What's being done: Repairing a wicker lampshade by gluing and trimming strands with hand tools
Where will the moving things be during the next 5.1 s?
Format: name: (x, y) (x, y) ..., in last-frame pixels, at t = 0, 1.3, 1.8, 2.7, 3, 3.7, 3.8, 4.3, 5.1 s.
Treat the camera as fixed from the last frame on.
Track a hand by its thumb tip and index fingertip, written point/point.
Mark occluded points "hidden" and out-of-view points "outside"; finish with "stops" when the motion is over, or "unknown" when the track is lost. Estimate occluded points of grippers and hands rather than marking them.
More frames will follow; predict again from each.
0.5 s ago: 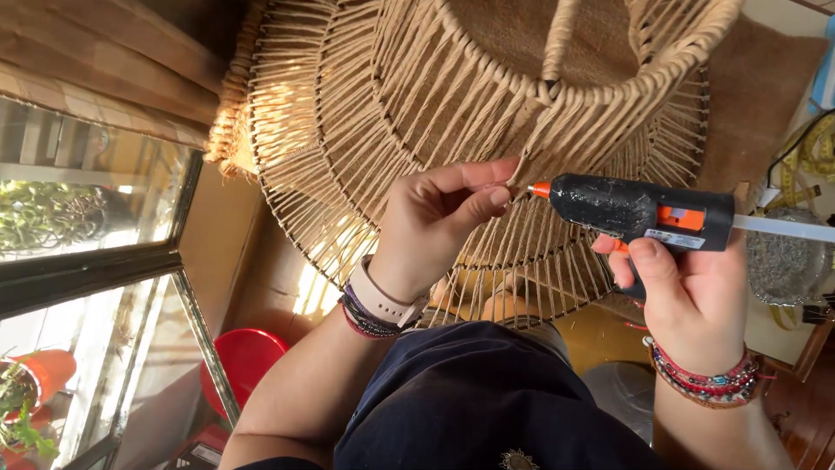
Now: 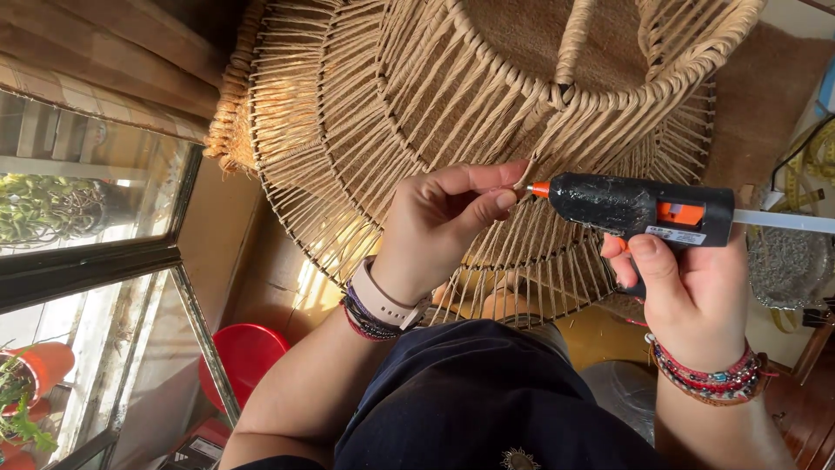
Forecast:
black and orange hot glue gun: (639, 211) (646, 203) (657, 205) (654, 231) (660, 231) (655, 234) (650, 233) (649, 235) (660, 237)
left hand: (512, 200)/(520, 173) (512, 200)/(519, 170) (505, 193)/(515, 171) (534, 175)/(514, 168) (529, 169)/(520, 160) (426, 160)/(481, 158) (472, 175)/(491, 164) (507, 174)/(506, 174) (537, 164)/(509, 193)
right hand: (638, 232)/(620, 231) (639, 220)/(630, 237) (651, 223)/(629, 225) (664, 260)/(630, 234) (669, 260)/(637, 238) (664, 265)/(626, 243) (655, 260)/(631, 234) (654, 265)/(630, 237) (666, 267)/(643, 236)

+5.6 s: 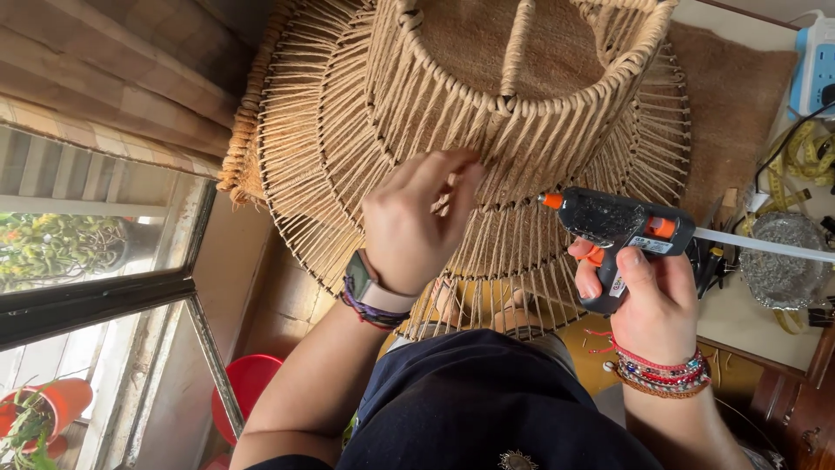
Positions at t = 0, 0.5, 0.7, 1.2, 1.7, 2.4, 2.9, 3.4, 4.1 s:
black and orange hot glue gun: (622, 227) (626, 228) (621, 229) (622, 230) (612, 232) (623, 234) (693, 267) outside (780, 253)
left hand: (474, 165)/(475, 160) (493, 142)/(491, 151) (499, 143)/(493, 151) (415, 147)/(425, 149) (508, 191)/(469, 201) (487, 181)/(488, 213) (587, 233)/(601, 212) (767, 314)/(769, 313) (773, 294)/(778, 293)
right hand: (627, 249)/(605, 228) (629, 251)/(612, 230) (624, 255)/(610, 229) (626, 255)/(602, 234) (615, 256)/(593, 236) (627, 257)/(605, 241) (700, 295)/(695, 278) outside (782, 270)/(817, 252)

